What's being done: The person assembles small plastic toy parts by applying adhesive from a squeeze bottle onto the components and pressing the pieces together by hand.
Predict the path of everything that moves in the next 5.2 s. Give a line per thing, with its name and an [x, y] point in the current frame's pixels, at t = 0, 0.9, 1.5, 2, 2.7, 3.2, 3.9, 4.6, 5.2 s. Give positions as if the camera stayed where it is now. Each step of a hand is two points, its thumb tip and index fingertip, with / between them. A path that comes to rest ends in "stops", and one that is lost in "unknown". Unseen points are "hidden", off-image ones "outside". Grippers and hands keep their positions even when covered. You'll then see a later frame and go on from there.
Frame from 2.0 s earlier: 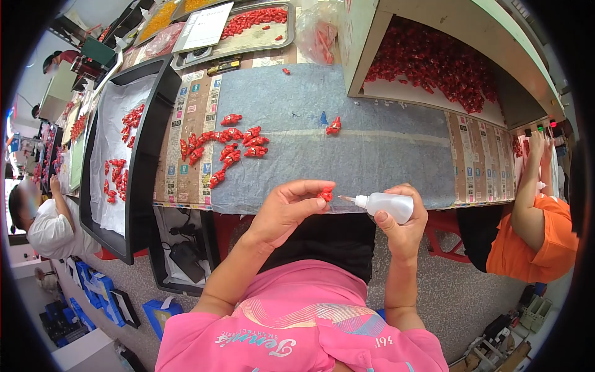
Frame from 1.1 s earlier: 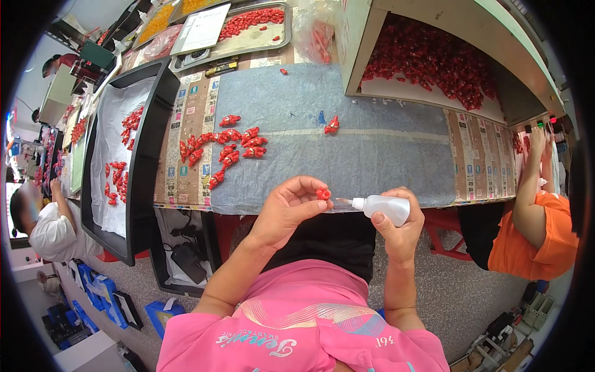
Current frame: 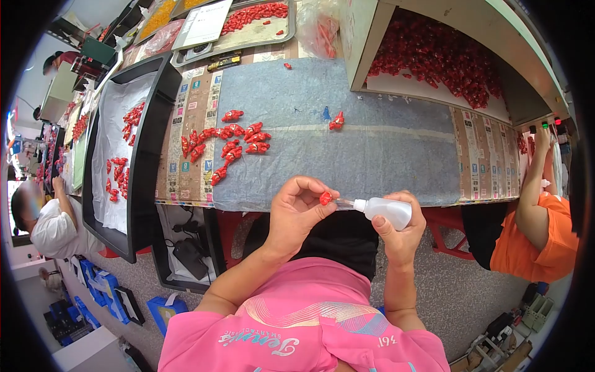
white squeeze glue bottle: [387, 212] [385, 211] [386, 210] [365, 165] [359, 156] stops
red toy figure body: [325, 198] [325, 195] [326, 196] [320, 192] [326, 202] [327, 207] [335, 219] [341, 221] [341, 223]
small red toy head piece: hidden hidden hidden hidden hidden [380, 177] [345, 215] [347, 220] [346, 223]
left hand: [334, 207]/[321, 193] [330, 203]/[327, 189] [330, 205]/[327, 189] [322, 203]/[318, 188] [325, 215]/[323, 197] [328, 215]/[323, 199] [337, 225]/[333, 213] [338, 225]/[336, 218] [334, 224]/[335, 222]
right hand: [373, 218]/[387, 200] [372, 218]/[385, 199] [372, 217]/[387, 198] [360, 173]/[372, 156] [411, 79]/[405, 69] [388, 180]/[385, 175] [347, 224]/[353, 216] [350, 227]/[355, 223] [349, 228]/[354, 226]

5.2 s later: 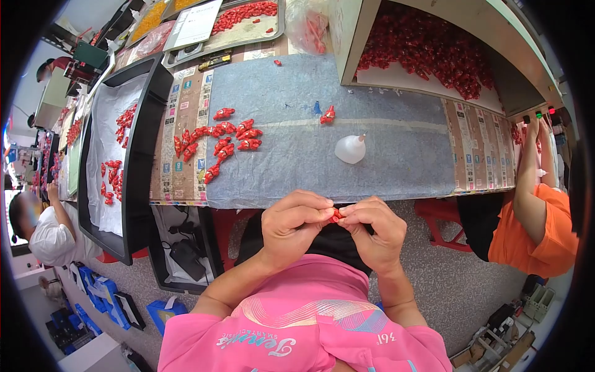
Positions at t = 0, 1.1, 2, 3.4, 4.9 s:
left hand: [328, 218]/[329, 215] [331, 222]/[334, 216] [333, 229]/[331, 227] [330, 224]/[330, 214] [332, 223]/[330, 210]

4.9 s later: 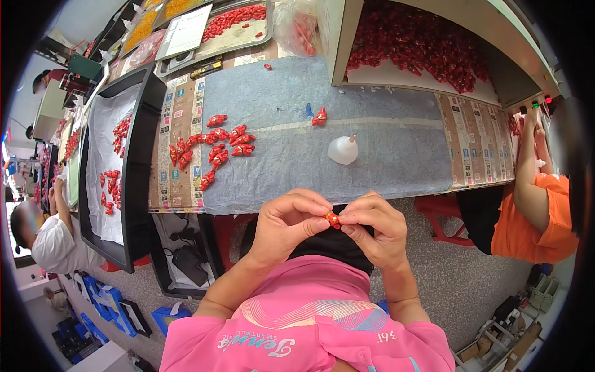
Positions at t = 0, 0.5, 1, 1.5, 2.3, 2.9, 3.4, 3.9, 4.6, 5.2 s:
white squeeze glue bottle: [343, 150] [343, 150] [343, 150] [343, 150] [343, 150] [371, 183] [384, 196] [379, 194] stops
red toy figure body: [332, 219] [275, 176] [259, 166] stops
small red toy head piece: [338, 223] [282, 179] [269, 168] stops
red toy figure body: hidden hidden hidden [417, 107] [320, 195] [310, 186] [313, 189] [313, 188] [312, 190] [311, 194]
left hand: [325, 226]/[323, 213] [274, 183]/[271, 175] [255, 177]/[254, 168] [301, 197]/[301, 192] [325, 202]/[327, 188] [306, 192]/[312, 176] [309, 195]/[316, 178] [310, 195]/[317, 179] [311, 198]/[313, 185] [314, 204]/[311, 186]

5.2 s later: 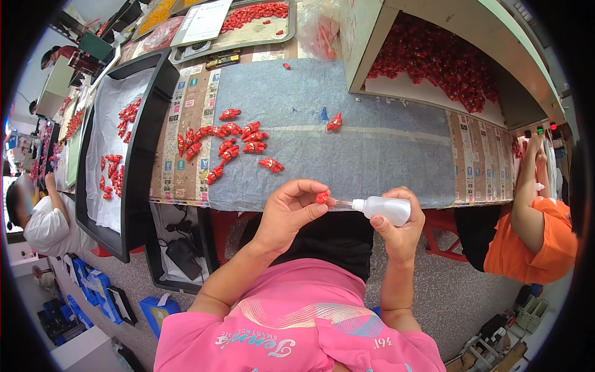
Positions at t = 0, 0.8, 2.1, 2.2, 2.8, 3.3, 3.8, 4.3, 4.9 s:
white squeeze glue bottle: [387, 208] [386, 208] [378, 180] [371, 169] [359, 160] stops
red toy figure body: [323, 198] [324, 195] [322, 198] [322, 200] [319, 204] [315, 210] [318, 209] [329, 213] [332, 218]
small red toy head piece: hidden hidden hidden hidden hidden hidden [406, 141] [342, 214] [341, 217]
left hand: [325, 208]/[323, 191] [323, 203]/[327, 188] [317, 203]/[328, 189] [315, 206]/[328, 191] [315, 215]/[321, 196] [310, 220]/[316, 202] [315, 218]/[319, 199] [330, 223]/[326, 206] [331, 222]/[328, 211]

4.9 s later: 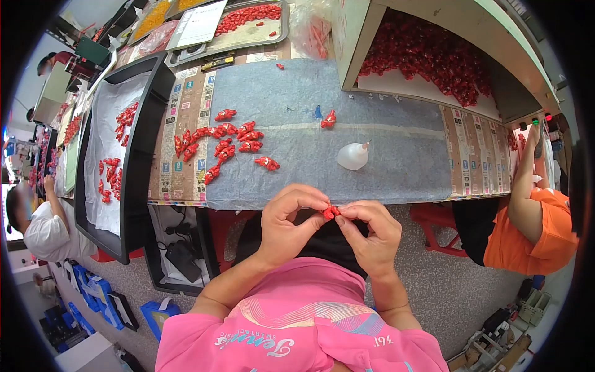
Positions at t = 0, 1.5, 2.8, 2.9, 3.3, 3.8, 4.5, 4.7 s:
red toy figure body: [328, 213] [336, 219] [340, 215] stops
small red toy head piece: [337, 211] [341, 220] [347, 215] [345, 218] [344, 222] stops
left hand: [327, 217]/[324, 206] [327, 221]/[329, 219] [331, 222]/[331, 214] [329, 225]/[328, 215] [329, 226]/[323, 218] [332, 228]/[327, 224] [333, 226]/[331, 222] [332, 226]/[332, 219]
right hand: [340, 219]/[347, 210] [343, 224]/[351, 223] [350, 221]/[354, 213] [347, 223]/[352, 216] [346, 225]/[350, 220] unknown

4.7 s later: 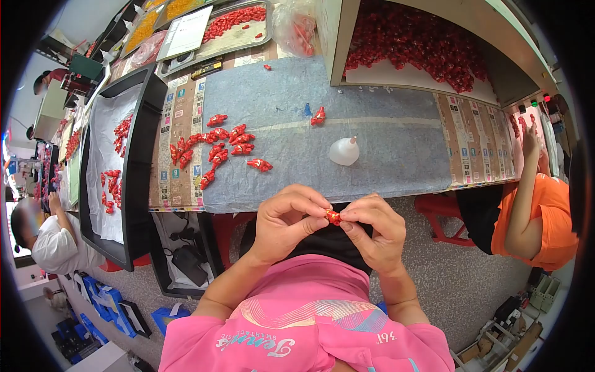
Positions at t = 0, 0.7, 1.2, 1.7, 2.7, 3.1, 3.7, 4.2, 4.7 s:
white squeeze glue bottle: [344, 151] [344, 151] [344, 151] [344, 151] [345, 153] [360, 159] [388, 199] stops
red toy figure body: [332, 217] [331, 219] [332, 216] [330, 217] [258, 137] stops
small red toy head piece: [339, 219] [337, 222] [342, 216] [340, 217] hidden hidden [267, 135] stops
red toy figure body: [318, 117] [318, 117] [318, 117] [318, 117] [321, 113] [320, 143] [318, 192] stops
left hand: [324, 224]/[322, 216] [326, 224]/[321, 214] [328, 224]/[327, 207] [326, 223]/[323, 210] [301, 131]/[325, 119] [313, 129]/[327, 124] [318, 197]/[320, 179] [317, 201]/[323, 182] [319, 200]/[324, 183]
right hand: [341, 223]/[344, 215] [340, 223]/[342, 215] [343, 221]/[346, 212] [343, 221]/[344, 212] [343, 164]/[354, 137] [355, 169]/[364, 146] [377, 212]/[395, 178] [381, 218]/[393, 192] [381, 213]/[390, 189]

